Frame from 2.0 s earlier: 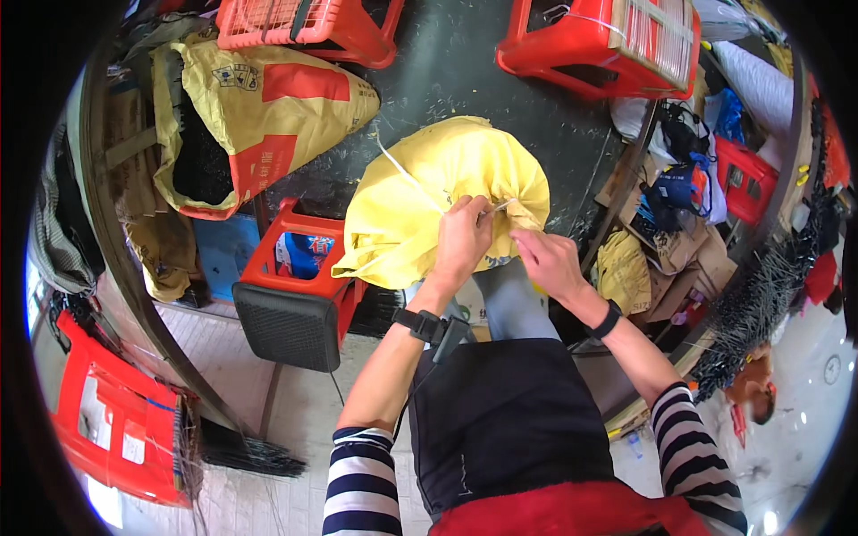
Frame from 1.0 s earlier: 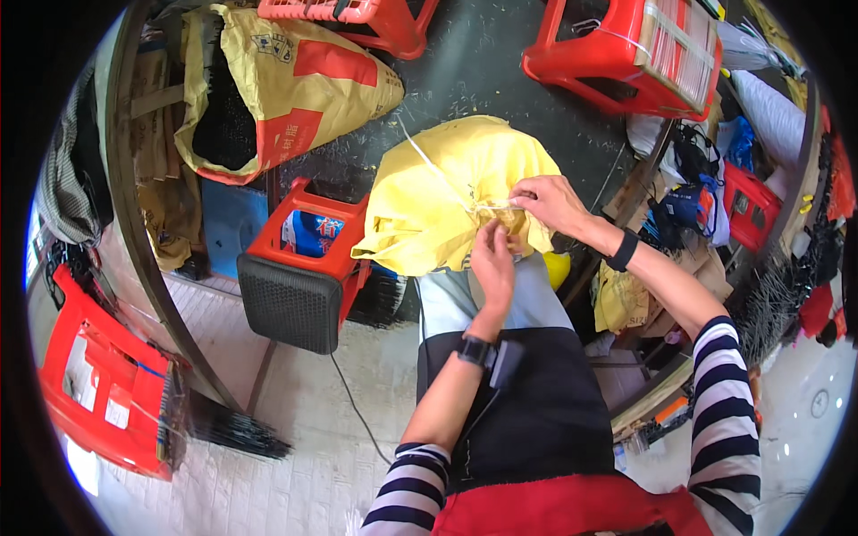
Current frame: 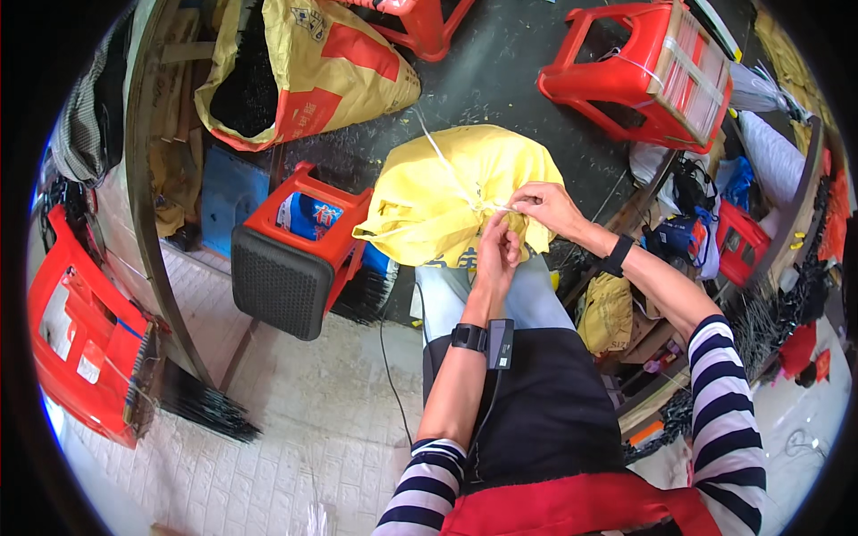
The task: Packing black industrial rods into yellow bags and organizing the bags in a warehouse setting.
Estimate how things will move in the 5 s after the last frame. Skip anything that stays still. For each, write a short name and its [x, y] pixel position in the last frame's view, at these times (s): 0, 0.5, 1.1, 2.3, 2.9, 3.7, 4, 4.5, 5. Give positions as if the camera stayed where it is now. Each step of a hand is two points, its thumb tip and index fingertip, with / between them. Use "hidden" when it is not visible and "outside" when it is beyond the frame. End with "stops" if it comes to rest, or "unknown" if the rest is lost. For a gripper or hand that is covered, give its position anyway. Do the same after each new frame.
left hand: [501, 223]/[508, 211] [505, 223]/[503, 212] [525, 217]/[525, 218] [525, 213]/[527, 205] [526, 210]/[534, 205] [527, 212]/[533, 206] [524, 216]/[527, 208] [527, 208]/[526, 201] [527, 209]/[529, 208]

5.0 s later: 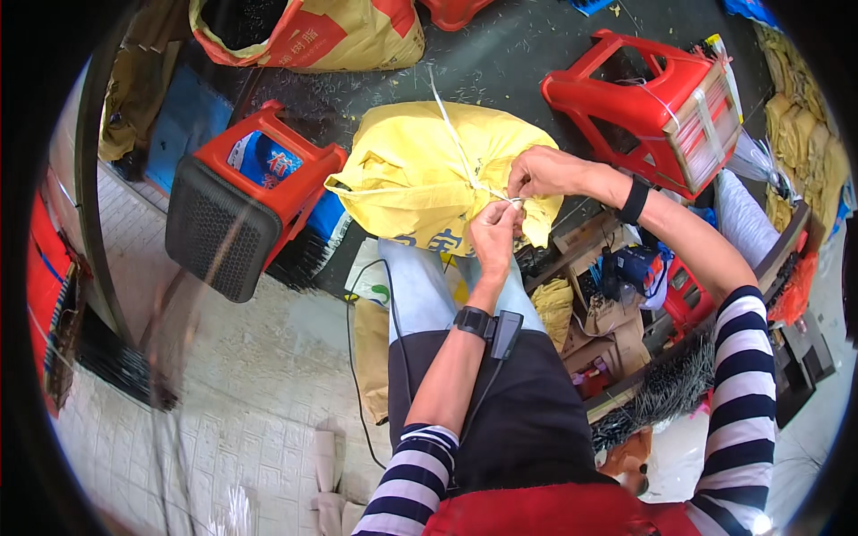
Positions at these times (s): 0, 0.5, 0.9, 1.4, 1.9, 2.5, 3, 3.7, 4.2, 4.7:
filled yellow woven sack: [448, 176] [447, 175] [449, 176] [450, 175] [456, 171] [464, 168] [466, 168] [475, 170] [470, 169] [448, 176]
white plastic tying string: [475, 184] [477, 183] [486, 182] [490, 180] [499, 178] [507, 178] [520, 177] [523, 169] [511, 164] [473, 167]
left hand: [516, 206]/[517, 205] [509, 212]/[509, 214] [513, 212]/[518, 221] [526, 226]/[525, 227] [523, 227]/[525, 240] [523, 221]/[535, 199] [514, 195]/[531, 180] [498, 207]/[500, 203] [507, 202]/[514, 195] [497, 195]/[499, 191]
right hand: [523, 195]/[517, 192] [553, 192]/[548, 188] [541, 228]/[546, 220] [537, 220]/[544, 213] [531, 235]/[522, 239] [525, 222]/[518, 225] [533, 231]/[532, 225] [513, 230]/[508, 222] [512, 238]/[507, 227] [524, 204]/[524, 196]

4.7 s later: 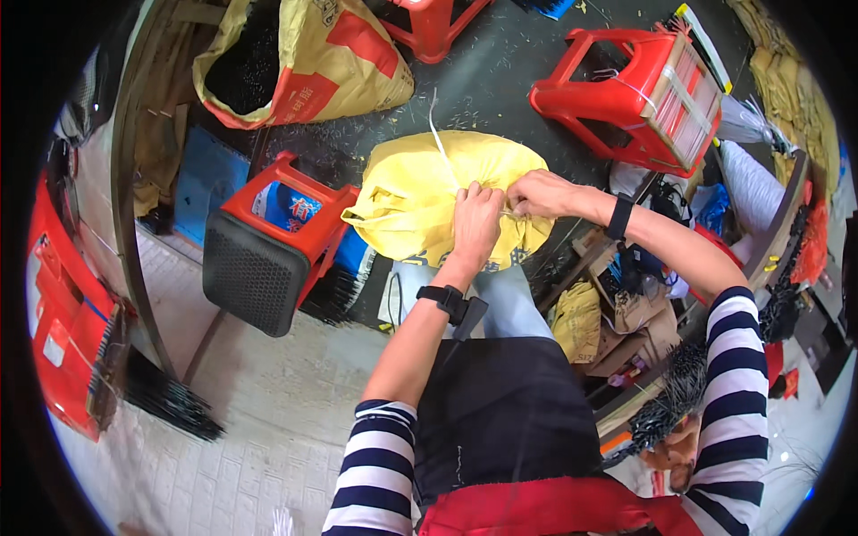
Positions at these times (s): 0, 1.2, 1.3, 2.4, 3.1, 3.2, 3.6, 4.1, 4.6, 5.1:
left hand: [497, 208]/[498, 204] [504, 218]/[500, 211] [503, 220]/[500, 215] [507, 241]/[511, 235] [381, 247]/[387, 234] [394, 266]/[400, 254] [385, 262]/[379, 253] [356, 225]/[344, 216] [377, 244]/[381, 228] [390, 258]/[384, 244]
right hand: [523, 212]/[523, 204] [524, 208]/[518, 204] [521, 210]/[517, 206] [481, 172]/[486, 171] [456, 184]/[456, 181] [451, 223]/[445, 216] [446, 244]/[433, 227] [410, 247]/[399, 218] [415, 240]/[407, 232] [434, 260]/[408, 234]

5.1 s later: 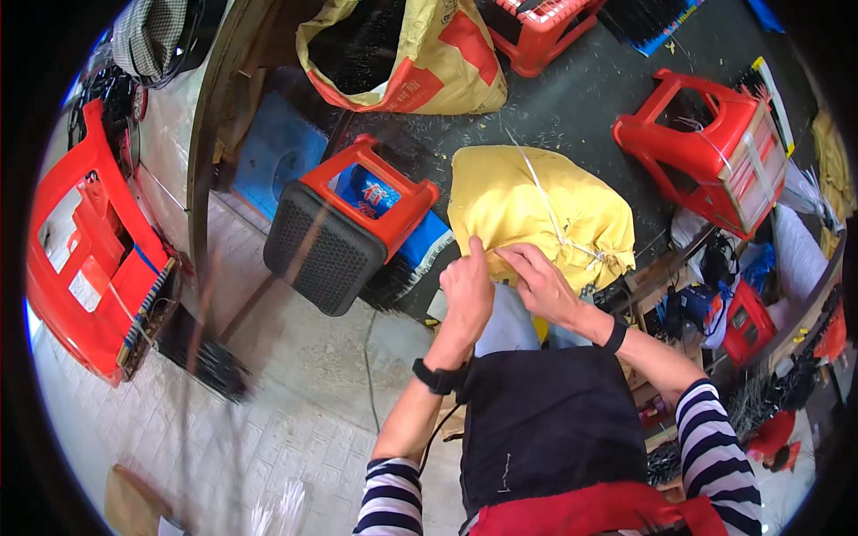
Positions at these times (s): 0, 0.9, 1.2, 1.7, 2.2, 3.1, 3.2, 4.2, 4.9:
filled yellow woven sack: [536, 218] [521, 210] [521, 211] [520, 211] [533, 213] [528, 223] [530, 222] [550, 219] [531, 231]
white plastic tying string: [560, 237] [560, 237] [560, 237] [560, 237] [567, 226] [509, 239] [508, 240] [518, 239] [508, 246]
left hand: [477, 269]/[474, 255] [485, 274]/[480, 246] [504, 280]/[484, 245] [507, 270]/[513, 235] [517, 247]/[507, 239] [529, 330]/[528, 315] [523, 347]/[526, 337] [471, 221]/[467, 214] [531, 283]/[529, 271]
right hand: [520, 280]/[502, 252] [498, 274]/[475, 250] [519, 281]/[508, 273] [511, 292]/[500, 287] [528, 154]/[544, 157] [480, 292]/[481, 288] [483, 292]/[481, 287] [500, 278]/[500, 282] [486, 219]/[490, 223]

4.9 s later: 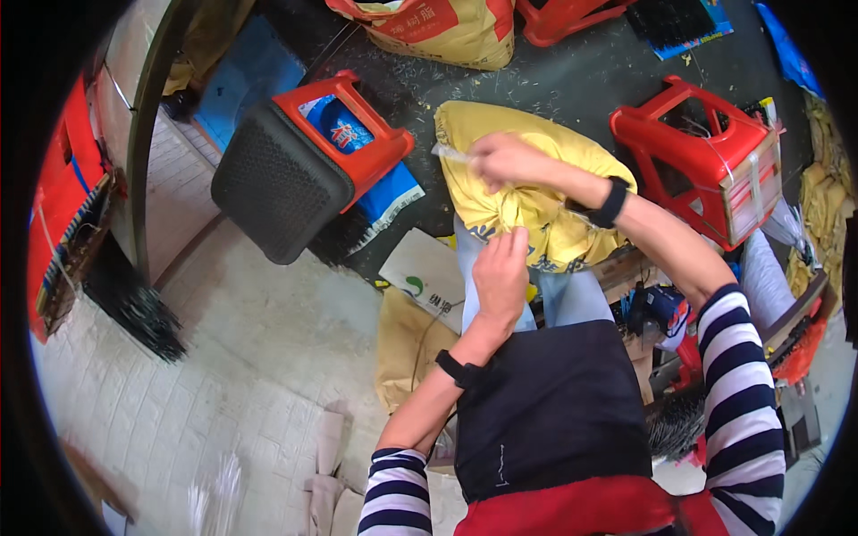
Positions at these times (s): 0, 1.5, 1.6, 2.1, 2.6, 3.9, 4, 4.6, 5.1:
filled yellow woven sack: [534, 190] [557, 176] [553, 176] [558, 183] [574, 192] [562, 193] stops
white plastic tying string: [501, 204] [532, 180] [495, 186] [546, 182] [533, 208] [536, 195] [534, 194] [545, 209] [545, 207]
left hand: [524, 249]/[526, 234] [504, 163]/[501, 160] [481, 134]/[481, 139] [473, 135]/[454, 137] [464, 200]/[470, 199] [520, 207]/[522, 201] [520, 208]/[525, 202] [517, 203]/[519, 202] [508, 201]/[502, 189]
right hand: [484, 169]/[486, 175] [450, 211]/[454, 195] [462, 232]/[462, 222] [498, 246]/[496, 231] [549, 216]/[539, 210] [538, 188]/[538, 186] [538, 187]/[539, 185] [515, 217]/[525, 221] [515, 213]/[522, 218]

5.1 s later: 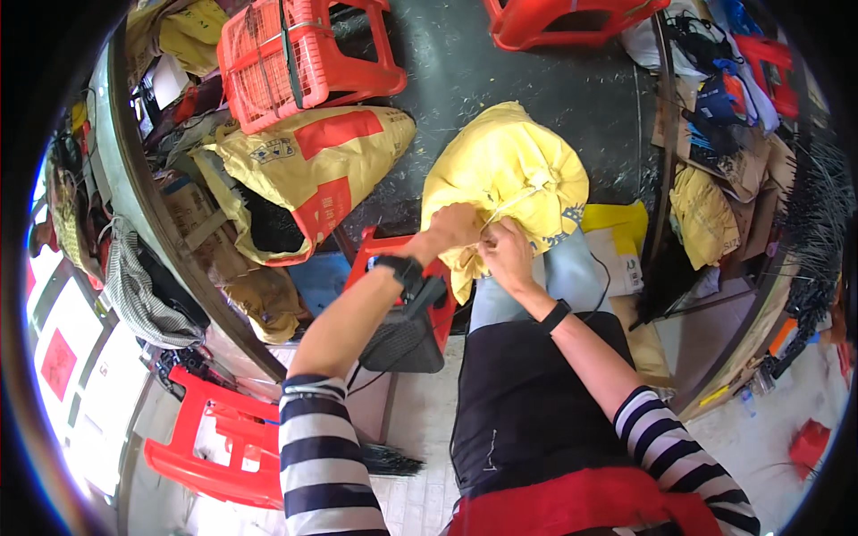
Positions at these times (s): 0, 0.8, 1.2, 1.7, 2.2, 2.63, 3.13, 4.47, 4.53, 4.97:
filled yellow woven sack: [504, 185] [502, 190] [494, 189] [491, 192] [489, 195] [489, 201] [476, 200] [502, 188] [497, 188] [508, 175]
white plastic tying string: [499, 210] [495, 219] [483, 223] [489, 225] [490, 231] [494, 230] [493, 225] hidden hidden hidden
left hand: [476, 235]/[469, 230] [476, 232]/[475, 243] [483, 238]/[477, 232] [455, 246]/[453, 250] [461, 265]/[467, 270] [457, 255]/[461, 259] [463, 240]/[468, 248] [477, 219]/[496, 229] [481, 215]/[500, 225] [509, 197]/[524, 208]
right hand: [482, 242]/[489, 240] [485, 248]/[483, 245] [479, 228]/[486, 228] [506, 190]/[503, 191] [504, 195]/[504, 196] [510, 191]/[509, 192] [509, 187]/[512, 193] [554, 158]/[528, 185] [547, 158]/[523, 184] [532, 186]/[525, 189]

